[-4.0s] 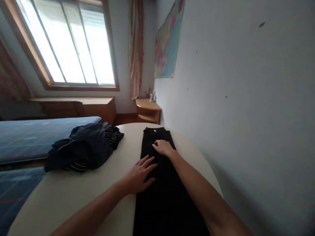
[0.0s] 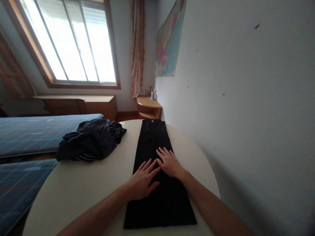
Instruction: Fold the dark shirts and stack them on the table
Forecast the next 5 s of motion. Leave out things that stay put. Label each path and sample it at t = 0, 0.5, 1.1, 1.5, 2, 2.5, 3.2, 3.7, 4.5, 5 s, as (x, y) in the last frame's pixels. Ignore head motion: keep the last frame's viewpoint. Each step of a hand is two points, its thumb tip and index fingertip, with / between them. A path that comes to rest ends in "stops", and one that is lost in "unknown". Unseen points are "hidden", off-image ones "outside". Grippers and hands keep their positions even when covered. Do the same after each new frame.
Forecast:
black collared shirt: (155, 159) (156, 160) (156, 160) (156, 160) (156, 161) (156, 162) (156, 162) (157, 159) (156, 155) (156, 152)
left hand: (158, 184)/(162, 168) (153, 223)/(169, 197) (159, 230)/(172, 197) (158, 232)/(165, 217) (156, 231)/(160, 223) (154, 217)/(159, 215) (155, 213)/(160, 208) (154, 206)/(159, 203) (141, 196)/(153, 175) (141, 172)/(145, 167)
right hand: (157, 160)/(156, 151) (156, 162)/(155, 152) (157, 160)/(155, 150) (158, 163)/(156, 152) (158, 166)/(156, 155) (159, 169)/(158, 163) (169, 220)/(168, 208) (166, 204)/(162, 204) (164, 186)/(162, 182) (164, 171)/(161, 167)

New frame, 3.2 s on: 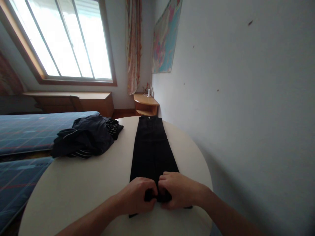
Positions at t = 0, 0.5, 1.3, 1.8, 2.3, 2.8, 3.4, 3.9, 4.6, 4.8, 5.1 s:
black collared shirt: (153, 156) (153, 154) (152, 149) (153, 147) (153, 152) (152, 149) (151, 147) (151, 146) (152, 160) stops
left hand: (152, 202)/(156, 197) (151, 196)/(155, 193) (138, 187)/(149, 167) (137, 165)/(141, 160) (136, 168)/(140, 170) (136, 148)/(139, 146) (138, 151)/(140, 143) (137, 150)/(140, 143) (144, 162)/(144, 157) (146, 162)/(147, 157) (148, 161)/(148, 158)
right hand: (165, 207)/(163, 198) (161, 193)/(158, 194) (160, 177)/(158, 173) (160, 163)/(157, 160) (160, 180)/(154, 176) (158, 150)/(154, 147) (158, 149)/(156, 142) (158, 146)/(157, 145) (157, 162)/(155, 155) stops

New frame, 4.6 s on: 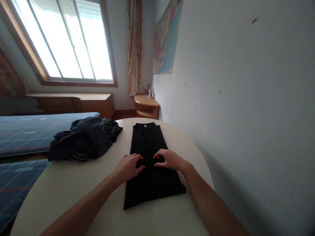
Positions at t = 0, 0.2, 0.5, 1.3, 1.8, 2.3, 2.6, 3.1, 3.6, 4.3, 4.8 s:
black collared shirt: (151, 164) (151, 165) (151, 165) (150, 164) (150, 164) (150, 160) (150, 162) (151, 177) (150, 171) (151, 184) (150, 182)
left hand: (143, 166)/(143, 161) (145, 167)/(145, 161) (146, 166)/(147, 162) (146, 162)/(148, 159) (138, 164)/(140, 163) (138, 152)/(141, 150) (137, 156)/(139, 153) (135, 168)/(136, 169) (135, 155)/(137, 153) (134, 166)/(137, 163) (134, 160)/(137, 157)
right hand: (156, 166)/(154, 159) (155, 166)/(154, 160) (155, 166)/(152, 160) (156, 164)/(152, 158) (159, 163)/(158, 160) (160, 151)/(158, 150) (160, 155)/(158, 154) (165, 166)/(162, 165) (159, 153)/(157, 151) (163, 164)/(161, 164) (162, 158)/(162, 156)

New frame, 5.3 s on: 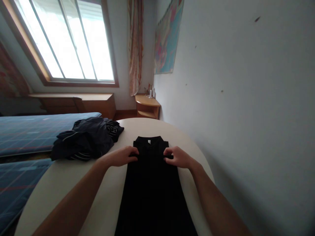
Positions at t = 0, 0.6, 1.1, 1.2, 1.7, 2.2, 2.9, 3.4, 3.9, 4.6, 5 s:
black collared shirt: (153, 186) (152, 188) (151, 187) (151, 187) (152, 191) (152, 189) (152, 190) (151, 190) (153, 187) (152, 148) (151, 145)
left hand: (137, 159)/(137, 158) (135, 163)/(138, 157) (137, 148)/(138, 147) (137, 148)/(139, 147) (135, 163)/(137, 160) (136, 148)/(135, 149) (134, 149)/(135, 147) (135, 147)/(136, 143) (152, 169)/(151, 155) (142, 165)/(151, 151) (145, 157)/(148, 152)
right hand: (165, 159)/(164, 158) (163, 161)/(163, 158) (164, 150)/(163, 148) (163, 149)/(162, 148) (164, 161)/(162, 158) (164, 148)/(164, 147) (162, 148)/(161, 145) (163, 147)/(162, 146) (153, 156)/(151, 150) (170, 145)/(173, 141) (168, 158)/(167, 152)

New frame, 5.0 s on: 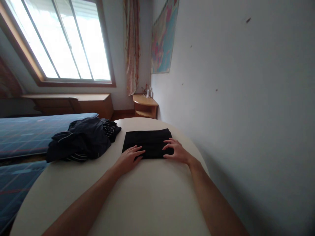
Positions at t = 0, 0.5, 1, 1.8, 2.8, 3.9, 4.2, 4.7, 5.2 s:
black collared shirt: (148, 144) (148, 144) (148, 145) (148, 146) (150, 156) (152, 161) (153, 164) stops
left hand: (142, 157)/(146, 151) (139, 156)/(145, 150) (142, 161)/(147, 160) (145, 160)/(149, 153) (153, 167)/(154, 153) (157, 178)/(165, 164) (155, 163)/(154, 150) (161, 171)/(157, 154) (151, 162)/(151, 149)
right hand: (165, 157)/(164, 151) (170, 152)/(166, 152) (166, 152)/(169, 157) (154, 151)/(156, 150) (165, 144)/(169, 140) (173, 144)/(170, 140) stops

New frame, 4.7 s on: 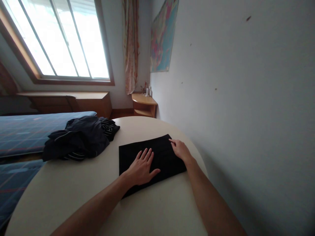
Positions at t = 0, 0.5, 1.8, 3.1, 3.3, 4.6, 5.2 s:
black collared shirt: (152, 163) (152, 163) (153, 163) (138, 166) (140, 165) (137, 164) (136, 164)
left hand: (160, 169)/(156, 152) (150, 161)/(149, 148) (156, 178)/(158, 161) (120, 143)/(125, 143) (119, 142)/(124, 142) (126, 150)/(125, 143) (126, 149)/(126, 139)
right hand: (172, 143)/(169, 139) (172, 142)/(169, 139) (173, 143)/(171, 139) (127, 147)/(126, 149) (122, 156)/(122, 155) (131, 177)/(131, 173) (125, 190)/(125, 184)

